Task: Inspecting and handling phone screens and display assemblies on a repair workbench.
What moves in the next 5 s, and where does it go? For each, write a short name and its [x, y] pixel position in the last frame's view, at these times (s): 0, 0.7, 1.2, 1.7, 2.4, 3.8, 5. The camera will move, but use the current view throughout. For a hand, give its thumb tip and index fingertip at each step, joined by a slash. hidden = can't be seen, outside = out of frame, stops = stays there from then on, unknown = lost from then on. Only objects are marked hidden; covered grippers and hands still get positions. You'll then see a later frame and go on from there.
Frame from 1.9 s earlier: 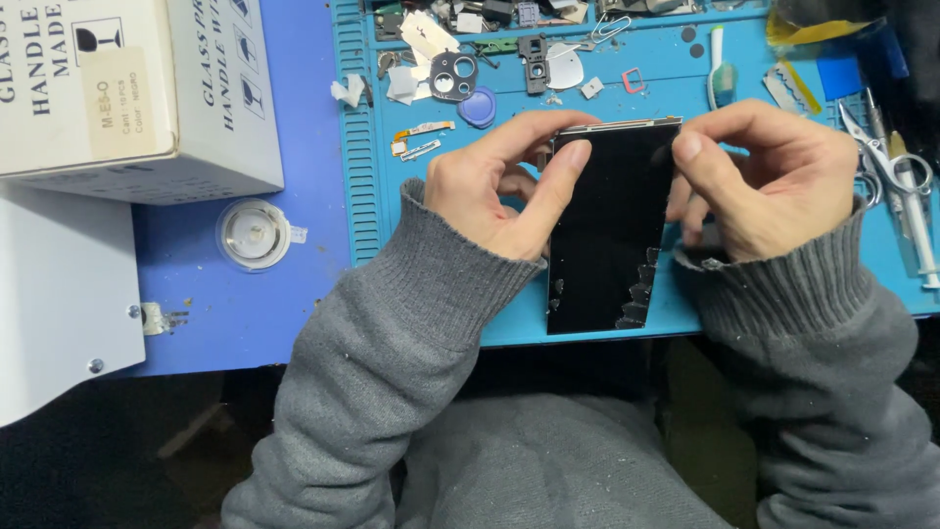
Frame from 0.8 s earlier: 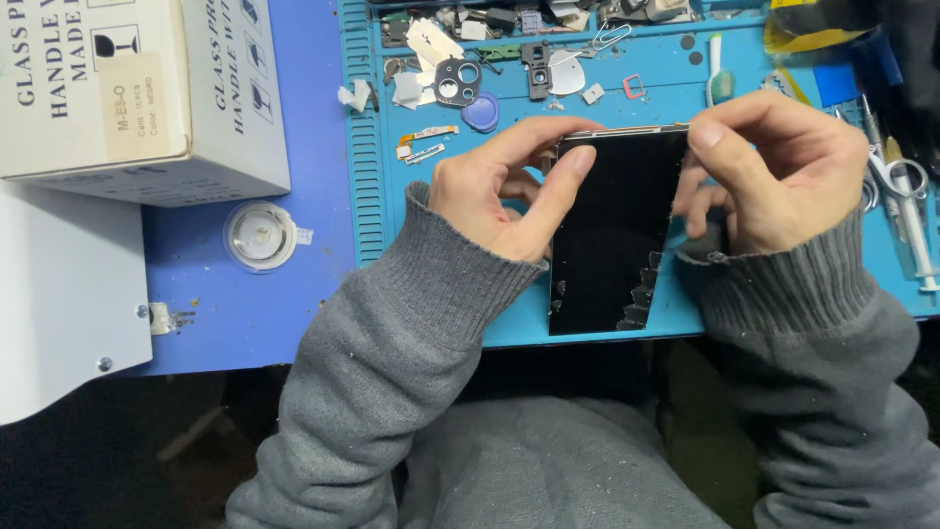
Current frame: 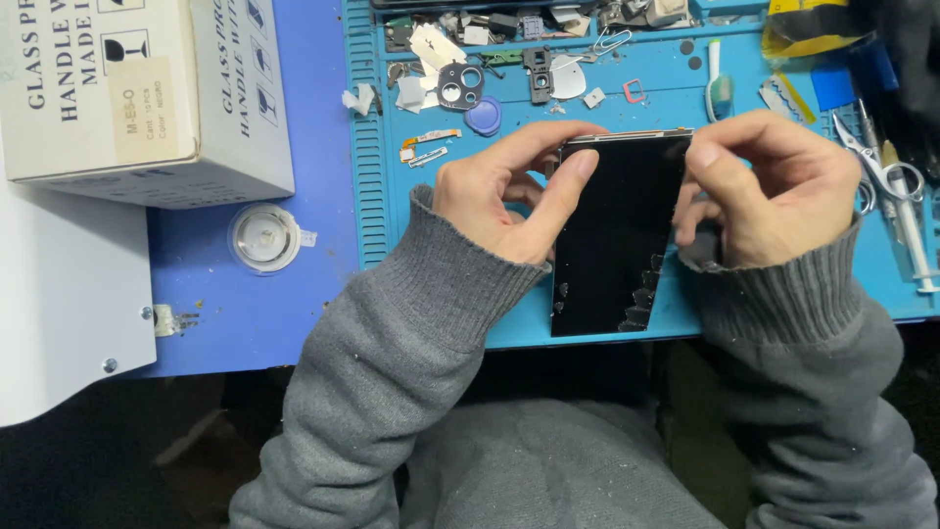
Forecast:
left hand: [584, 159]/[601, 139] [586, 156]/[604, 138] [585, 157]/[602, 136] [586, 156]/[603, 137] [591, 159]/[608, 136] [590, 156]/[608, 134] [594, 155]/[609, 107]
right hand: [688, 140]/[692, 158] [678, 154]/[682, 152] [674, 178]/[678, 178] [677, 204]/[677, 203] [692, 123]/[694, 142] [708, 113]/[697, 134] [695, 138]/[694, 158]

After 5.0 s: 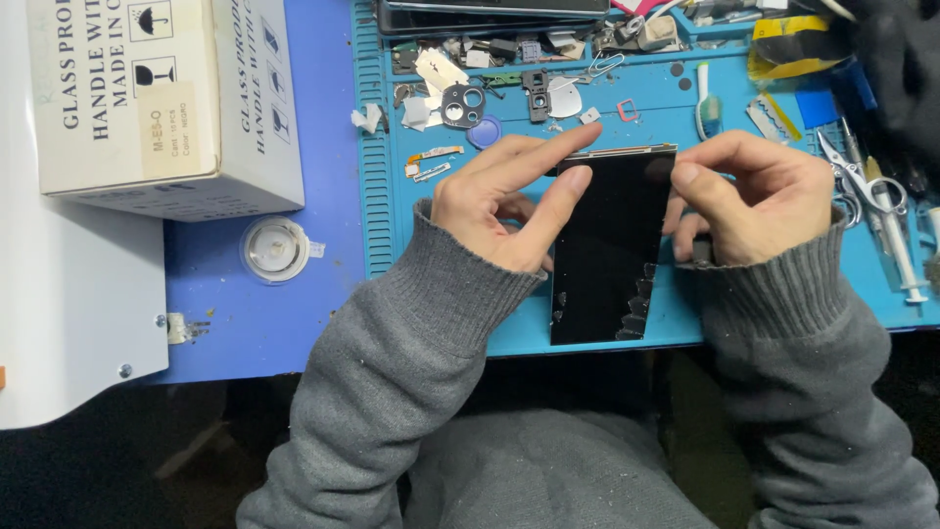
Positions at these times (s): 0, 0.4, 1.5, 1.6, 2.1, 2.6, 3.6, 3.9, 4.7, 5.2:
left hand: [580, 172]/[592, 128] [578, 171]/[594, 135] [579, 170]/[596, 135] [580, 171]/[594, 133] [579, 170]/[596, 134] [578, 172]/[597, 134] [577, 171]/[592, 133] [551, 180]/[499, 109] [567, 238]/[558, 195] [560, 195]/[564, 189]
right hand: [676, 156]/[676, 174] [662, 204]/[664, 218] [661, 246]/[660, 249] [668, 215]/[667, 227] [674, 173]/[672, 180] [660, 194]/[666, 209] [656, 233]/[659, 239] [657, 265]/[656, 261] stops

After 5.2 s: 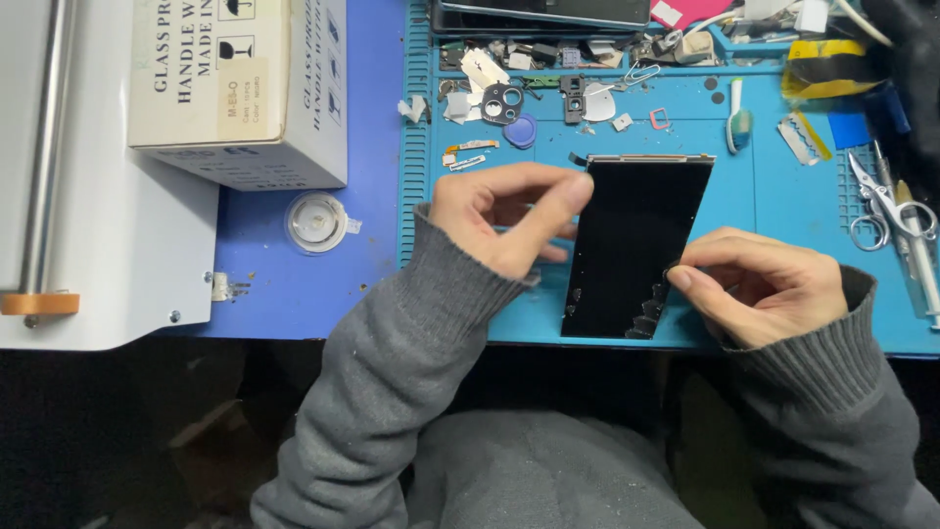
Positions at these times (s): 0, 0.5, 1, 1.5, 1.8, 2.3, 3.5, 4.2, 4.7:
left hand: [586, 194]/[589, 190] [587, 200]/[587, 187] [587, 215]/[594, 165] [592, 179]/[589, 186] [586, 238]/[591, 223] [585, 210]/[588, 217] [600, 260]/[593, 229] [592, 232]/[598, 228] [593, 235]/[602, 223]
right hand: [674, 273]/[675, 272] [672, 281]/[665, 279] [692, 253]/[667, 225] [671, 216]/[651, 216] [677, 238]/[674, 247] [673, 244]/[677, 246] [662, 253]/[667, 254] [670, 264]/[670, 259] [676, 260]/[673, 266]

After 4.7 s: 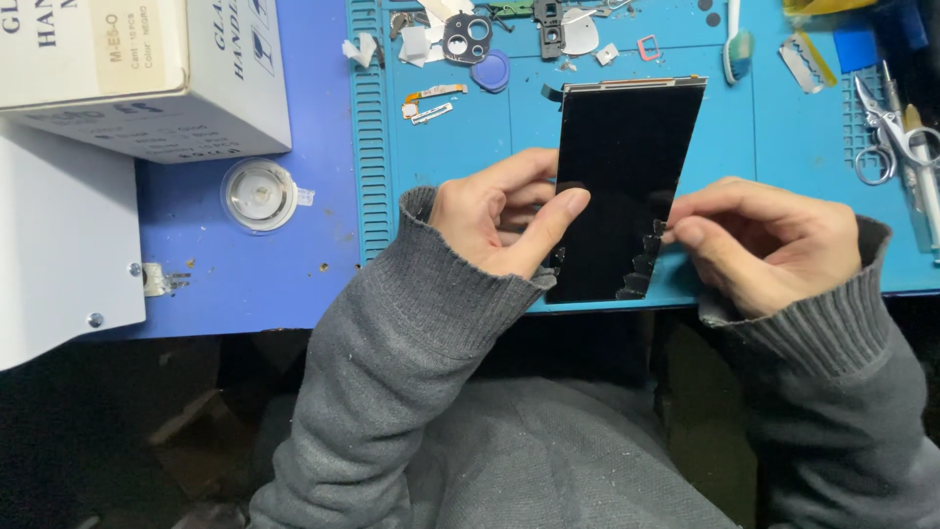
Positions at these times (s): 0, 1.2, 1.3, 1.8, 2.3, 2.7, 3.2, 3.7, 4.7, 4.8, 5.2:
left hand: [580, 191]/[589, 176] [584, 189]/[590, 173] [584, 191]/[588, 182] [583, 193]/[588, 174] [583, 193]/[582, 190] [582, 190]/[578, 193] [581, 190]/[578, 189] [580, 188]/[582, 182] [579, 192]/[586, 182] [578, 192]/[583, 183] [580, 193]/[579, 189]
right hand: [671, 215]/[668, 222] [662, 220]/[661, 212] [665, 232]/[663, 220] [662, 229]/[667, 218] [663, 230]/[666, 215] [660, 231]/[665, 219] [662, 236]/[663, 221] [664, 231]/[665, 219] [662, 226]/[665, 223] [666, 213]/[665, 211] [663, 224]/[664, 226]

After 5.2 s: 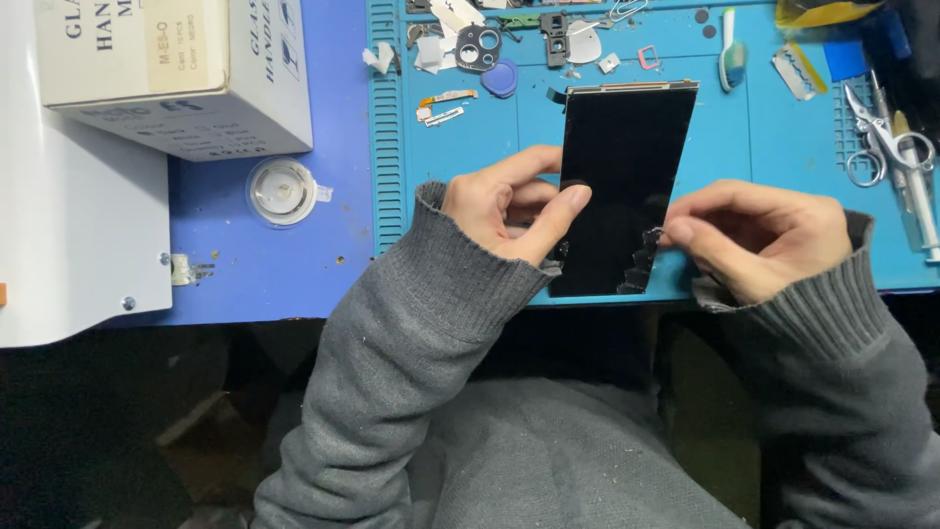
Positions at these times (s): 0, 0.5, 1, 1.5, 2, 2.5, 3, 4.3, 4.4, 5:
left hand: [584, 188]/[583, 185] [580, 184]/[587, 174] [578, 185]/[585, 164] [579, 188]/[584, 168] [579, 189]/[582, 177] [578, 185]/[577, 182] [579, 186]/[577, 183] [579, 185]/[581, 178] [576, 185]/[582, 166] [577, 188]/[582, 174]
right hand: [665, 220]/[666, 223] [671, 206]/[670, 213] [661, 219]/[663, 220] [664, 214]/[662, 219] [653, 217]/[658, 223] [652, 216]/[656, 221] [654, 227]/[659, 229] [646, 223]/[658, 223] [646, 237]/[656, 224] [647, 233]/[659, 224]

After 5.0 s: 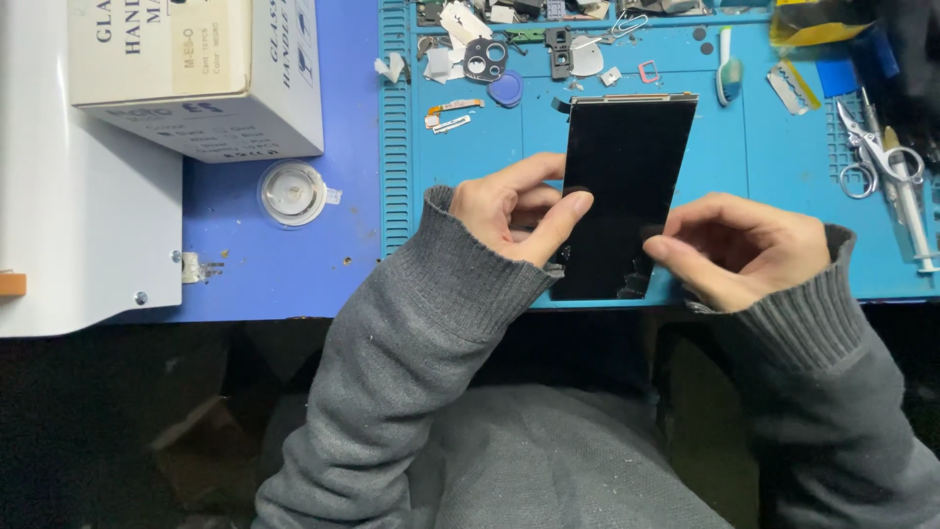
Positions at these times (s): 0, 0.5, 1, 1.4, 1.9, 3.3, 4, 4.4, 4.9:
black phone display panel: [618, 197] [616, 199] [620, 199] [617, 200] [619, 201] [616, 197] [638, 145] [629, 162] [627, 153]
left hand: [586, 195]/[590, 182] [585, 197]/[582, 195] [586, 198]/[585, 184] [585, 198]/[590, 184] [589, 198]/[588, 190] [586, 193]/[587, 188] [577, 182]/[575, 181] stops
right hand: [650, 242]/[662, 234] [649, 242]/[658, 238] [652, 243]/[661, 240] [651, 252]/[663, 241] [652, 245]/[660, 241] [660, 244]/[662, 240] [664, 194]/[673, 200] [659, 204]/[668, 208] [666, 206]/[670, 203]

